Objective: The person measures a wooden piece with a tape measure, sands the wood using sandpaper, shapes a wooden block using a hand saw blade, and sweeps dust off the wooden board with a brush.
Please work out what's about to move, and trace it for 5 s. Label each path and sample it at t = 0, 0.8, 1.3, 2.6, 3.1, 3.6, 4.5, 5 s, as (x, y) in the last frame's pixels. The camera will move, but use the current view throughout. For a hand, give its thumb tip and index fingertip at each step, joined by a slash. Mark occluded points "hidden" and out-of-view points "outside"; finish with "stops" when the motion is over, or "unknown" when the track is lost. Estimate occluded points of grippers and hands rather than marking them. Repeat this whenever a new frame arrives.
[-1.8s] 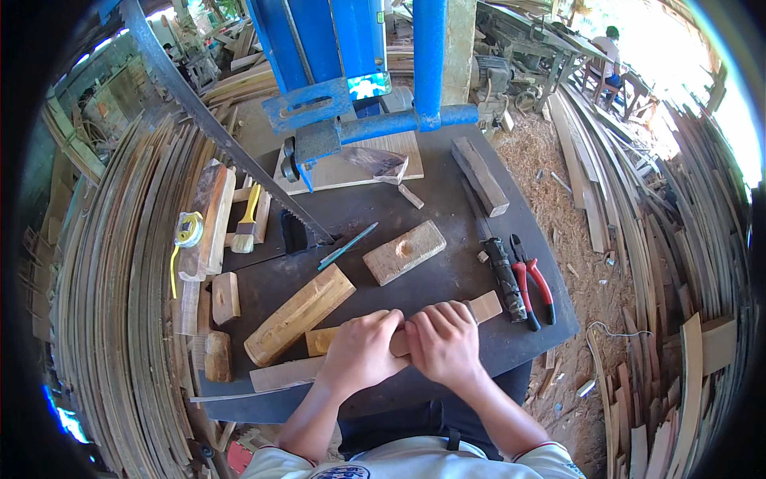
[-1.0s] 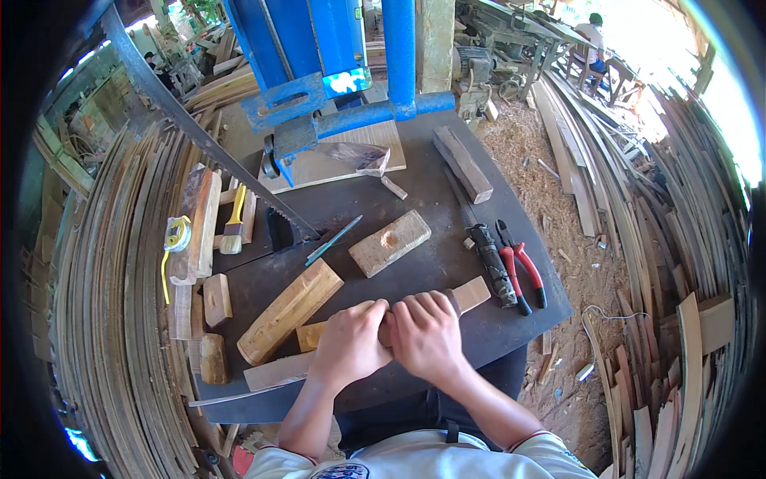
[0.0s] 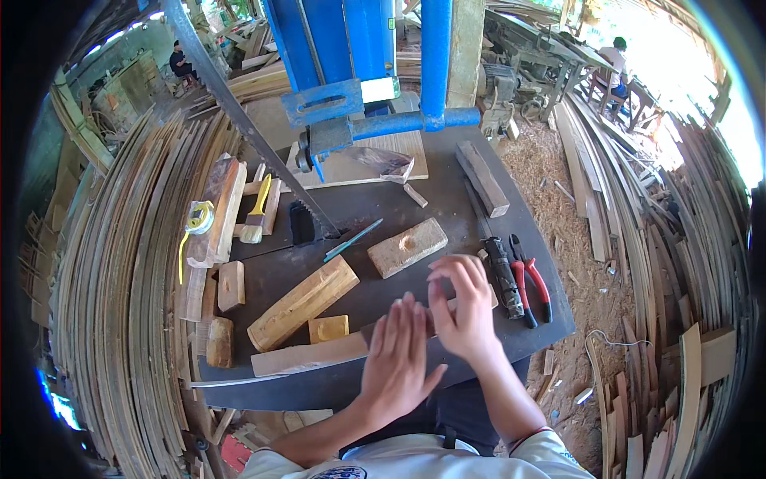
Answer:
long wooden plank: (357, 346) (391, 336) (345, 349) (365, 342) (349, 344) (387, 335) (380, 347) (371, 354)
dark sandpaper piece: (373, 332) (341, 348) (346, 342) (294, 355) (361, 335) (327, 345) (330, 354) (327, 361)
left hand: (436, 366)/(414, 309) (404, 373)/(374, 323) (417, 362)/(389, 317) (326, 373)/(296, 335) (429, 355)/(404, 314) (404, 366)/(372, 320) (379, 362)/(353, 337) (352, 376)/(327, 339)
right hand: (436, 288)/(436, 277) (426, 282)/(436, 276) (425, 279)/(434, 275) (424, 284)/(437, 280) (427, 284)/(439, 282) (426, 283)/(437, 280) (408, 350)/(438, 323) (415, 349)/(446, 327)

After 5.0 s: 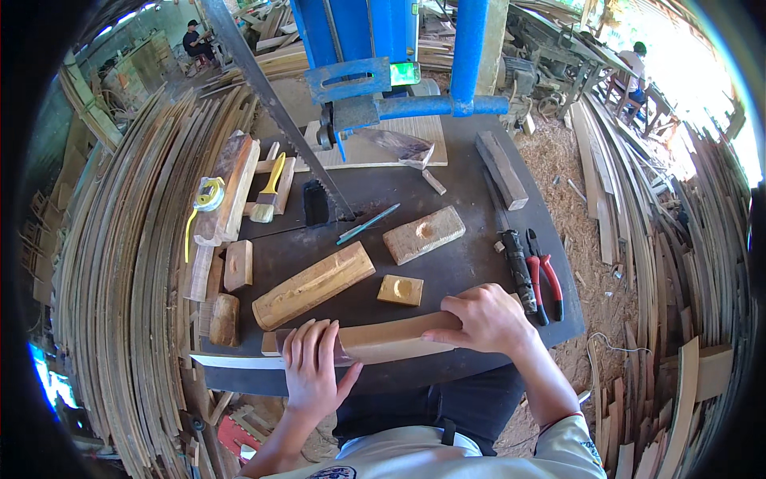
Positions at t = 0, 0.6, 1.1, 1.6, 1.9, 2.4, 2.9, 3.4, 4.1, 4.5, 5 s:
long wooden plank: (381, 342) (391, 336) (390, 335) (388, 336) (364, 341) (347, 344) (385, 337) (395, 335) (420, 331) (377, 339) (419, 326)
dark sandpaper piece: (335, 347) (345, 343) (321, 333) (320, 338) (392, 325) (366, 329) (314, 340) (332, 337) (366, 329) (404, 321) (357, 330)
left hand: (359, 363)/(336, 325) (372, 365)/(342, 319) (395, 373)/(356, 320) (377, 380)/(350, 328) (447, 369)/(427, 316) (427, 375)/(399, 322) (376, 387)/(344, 339) (394, 383)/(364, 332) (425, 377)/(400, 323) (462, 367)/(439, 314) (423, 371)/(398, 319)
right hand: (426, 339)/(459, 318) (429, 311)/(451, 307) (434, 304)/(454, 306) (437, 298)/(455, 301) (439, 295)/(454, 294) (441, 292)/(453, 291) (440, 292)/(454, 291) (442, 291)/(455, 291) (445, 286)/(457, 289) (453, 285)/(457, 282) (465, 287)/(456, 271)

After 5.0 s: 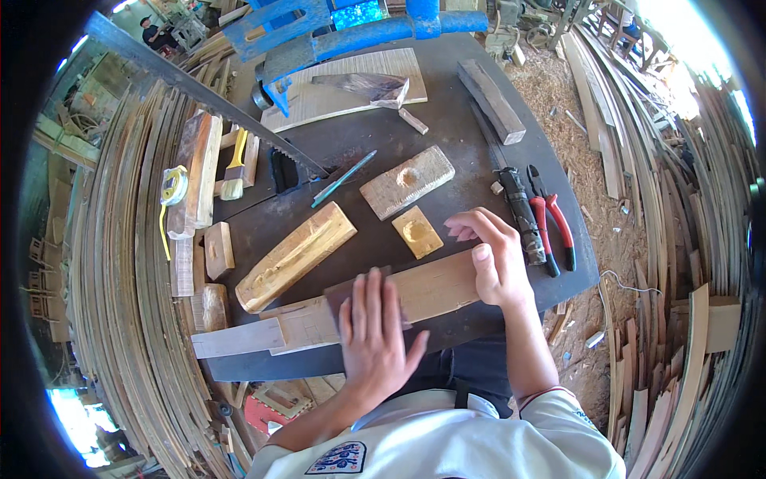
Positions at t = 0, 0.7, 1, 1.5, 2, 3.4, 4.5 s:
long wooden plank: (407, 296) (395, 301) (364, 316) stops
dark sandpaper piece: (347, 299) (475, 269) (449, 269) (470, 271) (464, 265) (470, 274) (472, 276)
left hand: (425, 335)/(389, 283) (380, 295)/(378, 271) (358, 300)/(356, 268) unknown
right hand: (458, 243)/(448, 222) (462, 286)/(470, 263) (441, 282)/(445, 249) (452, 279)/(459, 248) (454, 269)/(459, 244) (461, 268)/(462, 244) (461, 275)/(460, 251)

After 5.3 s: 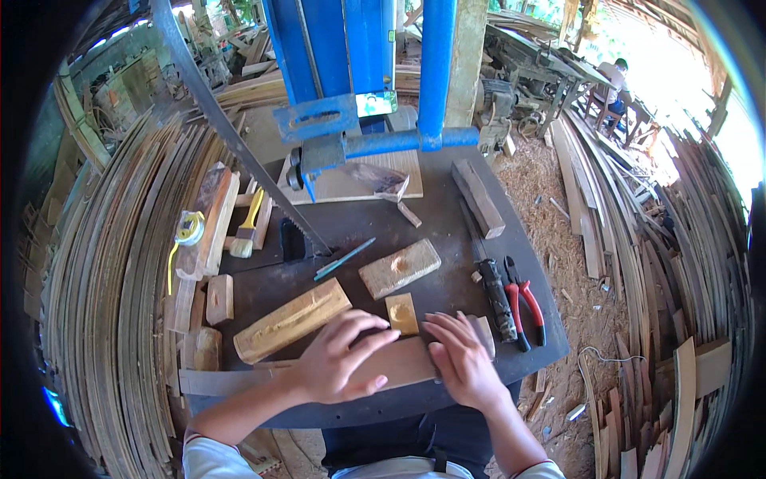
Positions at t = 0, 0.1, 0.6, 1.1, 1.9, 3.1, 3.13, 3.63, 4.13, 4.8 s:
dark sandpaper piece: (433, 350) (464, 338) (450, 345) (467, 339) (458, 352) (455, 330) (448, 332) (473, 324) (496, 321) (443, 336)
left hand: (387, 380)/(393, 334) (390, 386)/(398, 341) (391, 396)/(403, 344) (389, 396)/(400, 343) (394, 400)/(388, 361) (367, 346)/(359, 353) (366, 346)/(359, 353) (369, 345)/(362, 349) (375, 348)/(362, 342) (359, 340)/(356, 324)
right hand: (437, 347)/(433, 327) (455, 335)/(451, 318) (446, 345)/(439, 328) (452, 349)/(445, 332) (448, 345)/(447, 336) (407, 348)/(407, 338) (400, 352)/(400, 340) (415, 346)/(415, 329) (462, 324)/(462, 303) (414, 340)/(413, 313)

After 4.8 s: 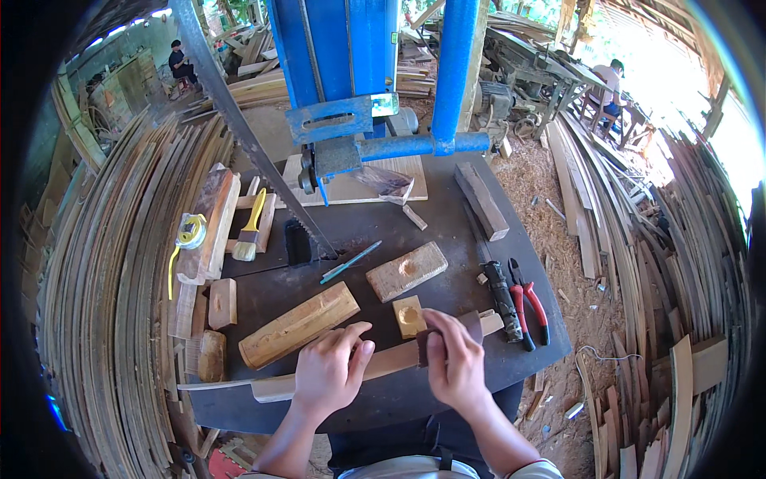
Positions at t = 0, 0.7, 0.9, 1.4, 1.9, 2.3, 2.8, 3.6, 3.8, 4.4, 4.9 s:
long wooden plank: (383, 362) (372, 365) (373, 365) (398, 358) (365, 367) (368, 367) (367, 367) (367, 367) (390, 360) (374, 365) (368, 367)
dark sandpaper piece: (452, 338) (435, 342) (434, 340) (371, 358) (286, 383) (299, 382) (264, 388) (270, 383) (308, 371) (292, 377) (273, 383)
left hand: (368, 344)/(365, 328) (370, 345)/(364, 325) (368, 346)/(364, 327) (337, 364)/(343, 343) (364, 403)/(322, 356) (382, 392)/(338, 352) (343, 389)/(310, 369) (334, 367)/(321, 373) (380, 353)/(357, 362) (354, 356)/(343, 365) (329, 364)/(324, 372)
right hand: (424, 342)/(423, 316) (387, 373)/(388, 348) (390, 371)/(390, 349) (348, 400)/(340, 369) (415, 321)/(421, 309) (408, 326)/(415, 313) stops

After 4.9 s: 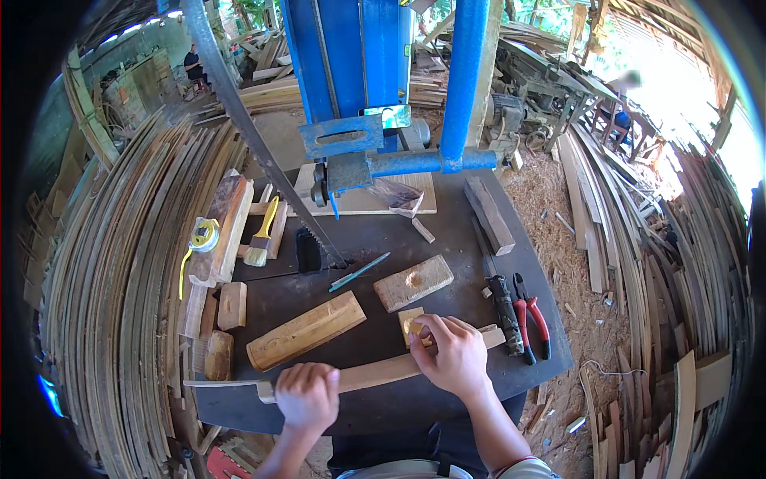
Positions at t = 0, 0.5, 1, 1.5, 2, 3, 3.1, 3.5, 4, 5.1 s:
long wooden plank: (371, 374) (366, 384) (369, 378) (367, 382) (383, 395) (386, 393) (386, 393) (387, 391) (404, 356) (427, 349)
dark sandpaper piece: (278, 386) (209, 385) (273, 302) (266, 302) stops
black-handled hand saw: (498, 290) (498, 290) (498, 290) (498, 290) (498, 290) (499, 289) (500, 290) (504, 311) (523, 350) (520, 357)
rectangular wooden block with round hollow: (413, 283) (413, 283) (413, 283) (413, 283) (413, 283) (413, 283) (413, 283) (413, 283) (413, 283) (412, 267)
left hand: (333, 369)/(329, 377) (215, 362)/(240, 385) (285, 322)/(273, 295) (354, 393)/(334, 367) (368, 427)/(354, 384) (366, 421)/(353, 373) (365, 421)/(353, 373) (368, 420)/(353, 371) (382, 386)/(363, 339) (410, 283)/(399, 250)
right hand: (414, 336)/(420, 326) (411, 337)/(418, 325) (412, 338)/(421, 328) (416, 342)/(422, 331) (438, 383)/(439, 377) (499, 316)/(512, 298) (501, 315)/(512, 301) (520, 339)/(520, 324) (526, 380)/(522, 366) (504, 394)/(502, 371)

